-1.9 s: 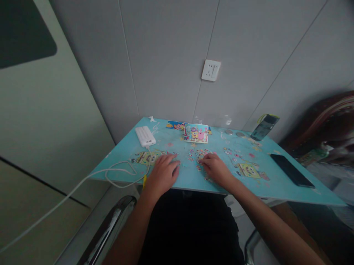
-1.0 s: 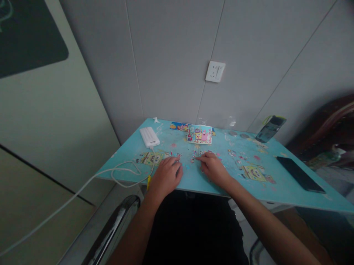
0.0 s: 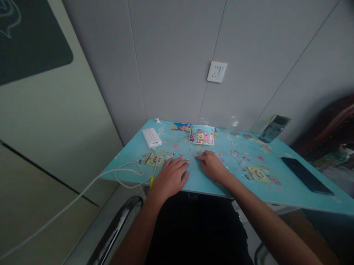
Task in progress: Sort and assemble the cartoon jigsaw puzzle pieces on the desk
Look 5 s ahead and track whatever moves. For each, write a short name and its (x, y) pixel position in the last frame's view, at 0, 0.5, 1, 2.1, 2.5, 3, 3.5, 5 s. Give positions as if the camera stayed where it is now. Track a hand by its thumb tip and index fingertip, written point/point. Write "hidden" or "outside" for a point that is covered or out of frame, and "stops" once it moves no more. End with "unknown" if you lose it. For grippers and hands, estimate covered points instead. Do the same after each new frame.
small jigsaw puzzle piece: hidden hidden hidden hidden hidden (245, 148) (251, 156) hidden
right hand: (203, 161)/(195, 159) (202, 160)/(195, 158) (203, 160)/(201, 159) (195, 158)/(196, 160) (196, 159)/(194, 158) (246, 149)/(242, 145) (252, 156)/(250, 155) (201, 153)/(203, 154)

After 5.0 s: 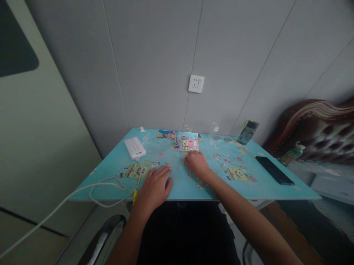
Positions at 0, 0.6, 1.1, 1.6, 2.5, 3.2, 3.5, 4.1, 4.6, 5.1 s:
left hand: (171, 179)/(174, 172) (170, 178)/(173, 171) (170, 178)/(173, 171) (170, 178)/(173, 171) (170, 178)/(173, 171) (170, 178)/(173, 171) (171, 178)/(173, 171) (174, 182)/(178, 171) (176, 183)/(181, 173) (173, 179)/(177, 169)
right hand: (186, 159)/(188, 160) (243, 162)/(245, 166) (211, 160)/(209, 159) (206, 160)/(206, 160) (237, 165)/(237, 166) (208, 165)/(207, 162) (208, 162)/(209, 162) (202, 161)/(198, 161) (213, 171)/(211, 169) (214, 170)/(214, 169)

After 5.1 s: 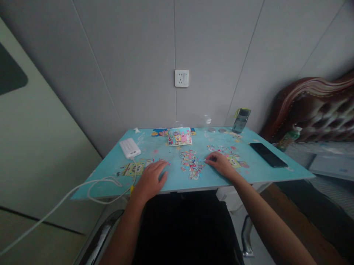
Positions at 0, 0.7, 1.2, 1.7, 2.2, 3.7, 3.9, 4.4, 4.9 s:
small jigsaw puzzle piece: (205, 160) (205, 159) (194, 163) (171, 148) hidden hidden hidden hidden hidden
left hand: (165, 172)/(169, 162) (164, 172)/(168, 166) (194, 164)/(197, 161) (174, 152)/(172, 148) (178, 156)/(180, 153) (165, 157)/(163, 153) (166, 157)/(165, 153) (191, 168)/(193, 164) (190, 169)/(192, 166)
right hand: (206, 160)/(207, 159) (208, 161)/(208, 160) (196, 166)/(195, 168) (203, 175)/(203, 171) (202, 173)/(202, 172) (200, 172)/(199, 169) (201, 170)/(202, 170) (225, 155)/(224, 157) (214, 158)/(213, 158)

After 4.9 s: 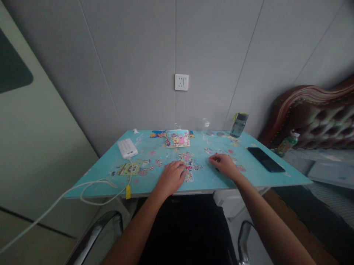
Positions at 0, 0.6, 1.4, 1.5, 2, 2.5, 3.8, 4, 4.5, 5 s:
right hand: (211, 161)/(210, 161) (202, 168)/(203, 167) (198, 169)/(196, 169) (201, 169)/(200, 170) (209, 166)/(198, 163) (199, 170)/(197, 167) (197, 162)/(199, 161) (197, 162)/(198, 157) (198, 162)/(197, 159) (198, 162)/(198, 162)

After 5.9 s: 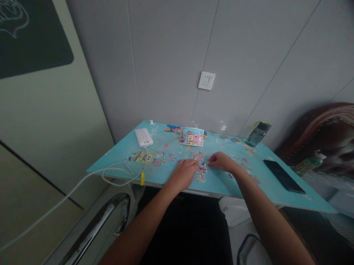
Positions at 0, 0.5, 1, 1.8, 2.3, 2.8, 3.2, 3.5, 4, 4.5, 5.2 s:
small jigsaw puzzle piece: hidden hidden hidden hidden hidden hidden hidden (193, 155) (206, 149) (228, 157) hidden
left hand: (195, 170)/(201, 168) (195, 170)/(200, 168) (178, 164)/(180, 161) (177, 162)/(179, 161) (181, 166)/(185, 161) (178, 166)/(184, 163) stops
right hand: (211, 165)/(210, 163) (206, 157)/(204, 158) (181, 155)/(181, 157) (193, 149)/(192, 149) (195, 155)/(193, 154) (191, 159)/(192, 156) (191, 159)/(192, 155) (193, 158)/(194, 157) (207, 148)/(207, 149) (228, 157)/(229, 159) (213, 166)/(212, 164)

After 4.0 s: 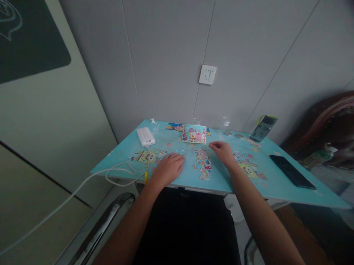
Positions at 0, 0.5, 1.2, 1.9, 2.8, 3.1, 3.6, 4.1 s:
small jigsaw puzzle piece: (210, 146) (232, 154) hidden hidden hidden hidden hidden hidden
right hand: (210, 145)/(210, 146) (232, 153)/(233, 155) (217, 164)/(216, 162) (204, 155)/(203, 157) (202, 167)/(201, 166) (201, 168)/(200, 165) (201, 166)/(200, 165) (196, 169)/(195, 165)

